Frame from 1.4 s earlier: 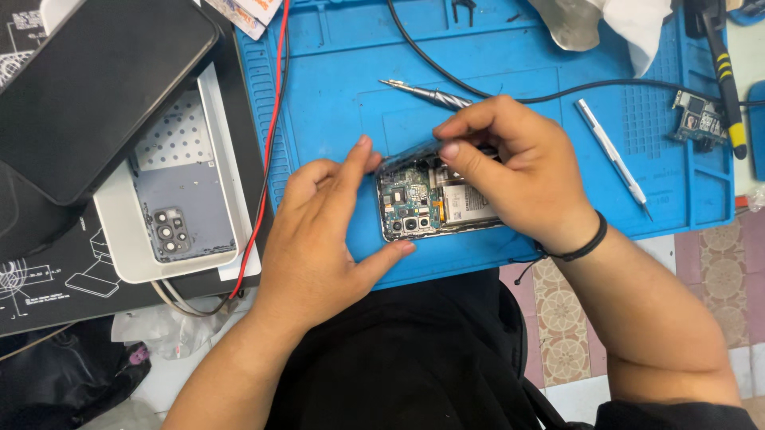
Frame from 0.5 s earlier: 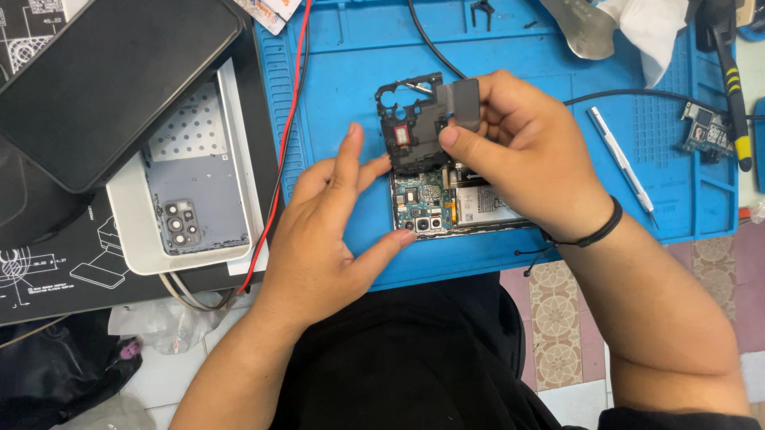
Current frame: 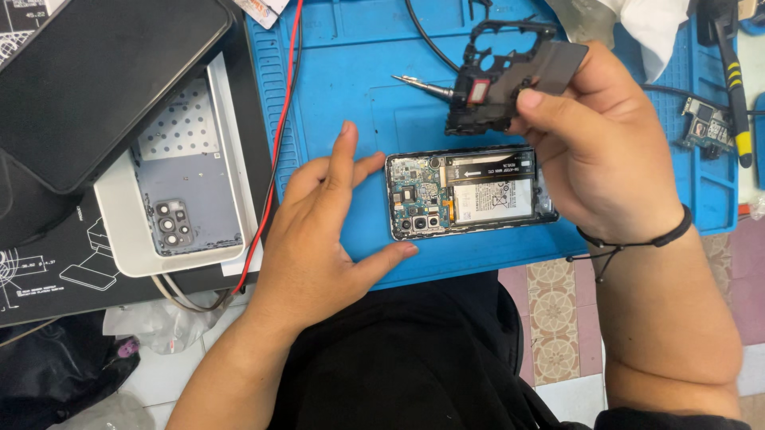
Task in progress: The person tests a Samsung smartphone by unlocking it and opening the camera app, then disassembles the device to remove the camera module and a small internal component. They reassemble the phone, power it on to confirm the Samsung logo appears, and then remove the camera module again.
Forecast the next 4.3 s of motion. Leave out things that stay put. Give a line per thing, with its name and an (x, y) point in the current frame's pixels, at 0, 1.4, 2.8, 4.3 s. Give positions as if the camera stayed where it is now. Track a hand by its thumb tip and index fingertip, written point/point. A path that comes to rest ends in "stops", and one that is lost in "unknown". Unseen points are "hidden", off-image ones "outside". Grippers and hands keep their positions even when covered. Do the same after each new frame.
opened Samsung smartphone: (472, 192) (467, 183) (439, 171) (469, 178)
black plastic motherboard cover: (508, 79) (508, 124) (405, 177) (423, 183)
left hand: (414, 256)/(344, 124) (407, 254)/(354, 122) (385, 227)/(372, 161) (426, 250)/(394, 171)
right hand: (532, 101)/(532, 84) (539, 146)/(550, 85) (426, 192)/(409, 144) (440, 168)/(448, 138)

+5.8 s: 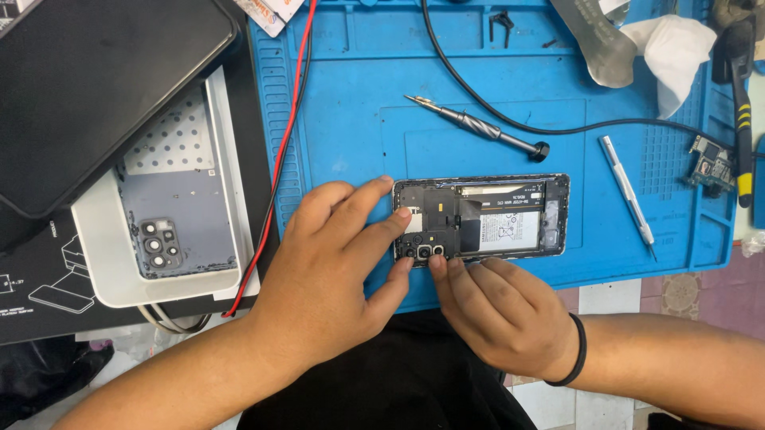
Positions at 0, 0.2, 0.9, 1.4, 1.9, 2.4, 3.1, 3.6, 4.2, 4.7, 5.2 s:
opened Samsung smartphone: (480, 220) (480, 215) (489, 226) (496, 242) (495, 242) (494, 241) (483, 241) (486, 238) (489, 259) (673, 224) (502, 283)
black plastic motherboard cover: (428, 221) (428, 217) (433, 227) (439, 242) (438, 240) (438, 239) (427, 240) (430, 237) (433, 249) (445, 256) (459, 265)
left hand: (406, 267)/(404, 213) (407, 263)/(404, 210) (416, 272)/(413, 222) (424, 251)/(424, 221) (419, 248)/(425, 219) (428, 232)/(432, 207) (405, 292)/(419, 213) (405, 288)/(413, 212) (411, 302)/(405, 238) (409, 295)/(395, 248) (411, 333)/(342, 221)
right hand: (454, 277)/(436, 259) (456, 279)/(436, 256) (460, 296)/(445, 266) (488, 290)/(458, 263) (477, 276)/(449, 262) (489, 283)/(461, 258) (471, 301)/(465, 271) (460, 307)/(456, 284) (482, 306)/(474, 211) outside/(625, 173) (523, 356)/(501, 228)

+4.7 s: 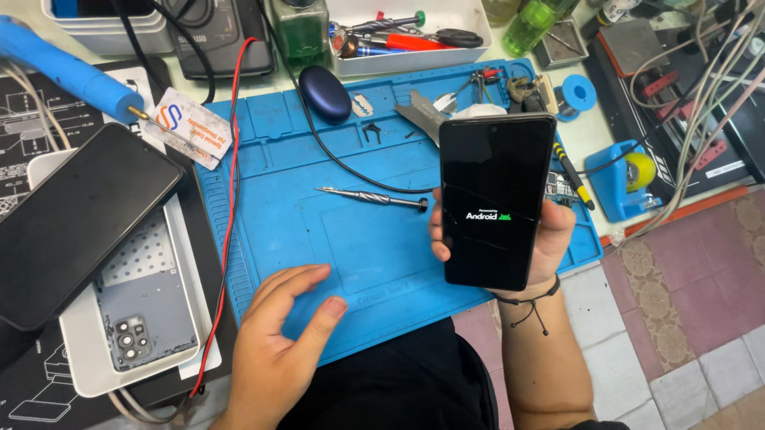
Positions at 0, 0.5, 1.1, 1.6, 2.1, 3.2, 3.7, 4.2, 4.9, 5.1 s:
opened Samsung smartphone: (494, 201) (402, 270) (389, 275) (390, 267) (390, 264) (386, 266) (386, 262) (385, 264) (390, 268) (390, 268)
black plastic motherboard cover: (365, 270) (372, 271) (336, 281) stops
silver precision screwdriver: (373, 197) (373, 197) (369, 194) (397, 209) (403, 286) (384, 296) (383, 290) (380, 291) (390, 284) (396, 282)
left hand: (339, 303)/(323, 270) (341, 326)/(273, 251) (369, 325)/(299, 238) (369, 312)/(304, 236) (371, 318)/(354, 283) (369, 319)/(349, 281) (368, 317)/(345, 274) (368, 323)/(344, 277) (364, 314)/(353, 291) (348, 304)/(343, 294)
right hand: (560, 206)/(458, 177) (428, 321)/(393, 234) (395, 226)/(385, 197) (433, 216)/(426, 196) (428, 296)/(420, 281) (418, 319)/(418, 298) (410, 311)/(425, 289) (398, 308)/(416, 285) (391, 270)/(426, 271) (404, 266)/(430, 273)

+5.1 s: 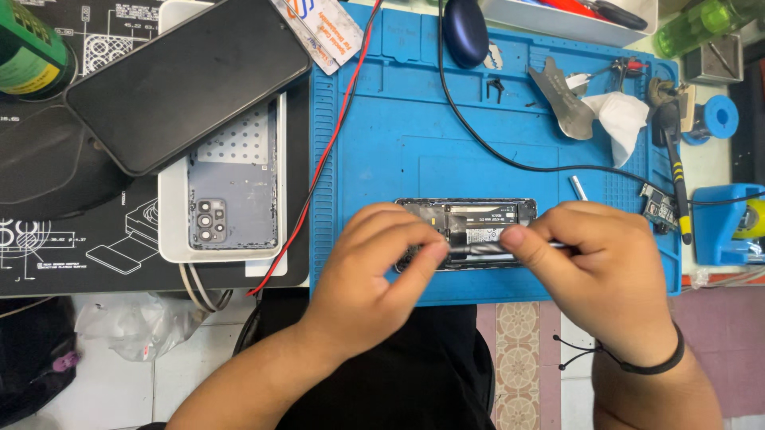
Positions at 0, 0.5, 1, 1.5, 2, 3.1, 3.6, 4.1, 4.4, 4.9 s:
opened Samsung smartphone: (466, 233) (466, 233) (466, 233) (467, 235) (455, 234) (438, 248) (435, 249) (473, 238) stops
silver precision screwdriver: (496, 248) (490, 246) (518, 235) (459, 193) hidden hidden hidden (512, 188) (511, 187) (453, 164)
left hand: (443, 255)/(440, 242) (403, 247)/(410, 233) (426, 267)/(360, 167) (406, 225)/(343, 144) (401, 219)/(337, 139) (403, 221)/(350, 144) (404, 223)/(354, 147) (407, 228)/(358, 153) (408, 228)/(360, 153) (408, 224)/(346, 155)
right hand: (505, 235)/(525, 252) (521, 233)/(513, 248) (533, 234)/(549, 237) (462, 201)/(491, 181) (424, 198)/(445, 169) (435, 200)/(448, 170) (449, 203)/(447, 181) (509, 204)/(522, 182) (505, 202)/(516, 180) (468, 173)/(465, 148)

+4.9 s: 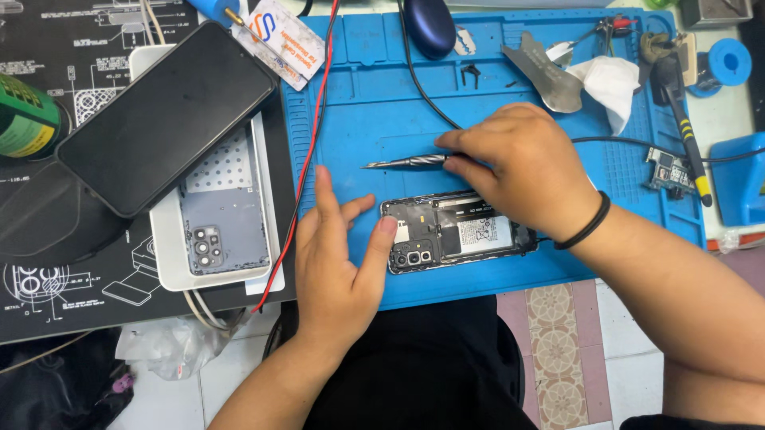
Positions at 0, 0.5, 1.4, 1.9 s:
opened Samsung smartphone: (458, 229) (451, 228) (488, 207) (654, 171)
black plastic motherboard cover: (411, 235) (411, 235) (457, 201) hidden
left hand: (389, 226)/(320, 167) (394, 228)/(321, 167) (370, 231)/(320, 173) (378, 228)/(325, 174)
right hand: (445, 167)/(438, 143) (471, 277)/(444, 189) (495, 269)/(493, 146) (746, 198)/(576, 144)

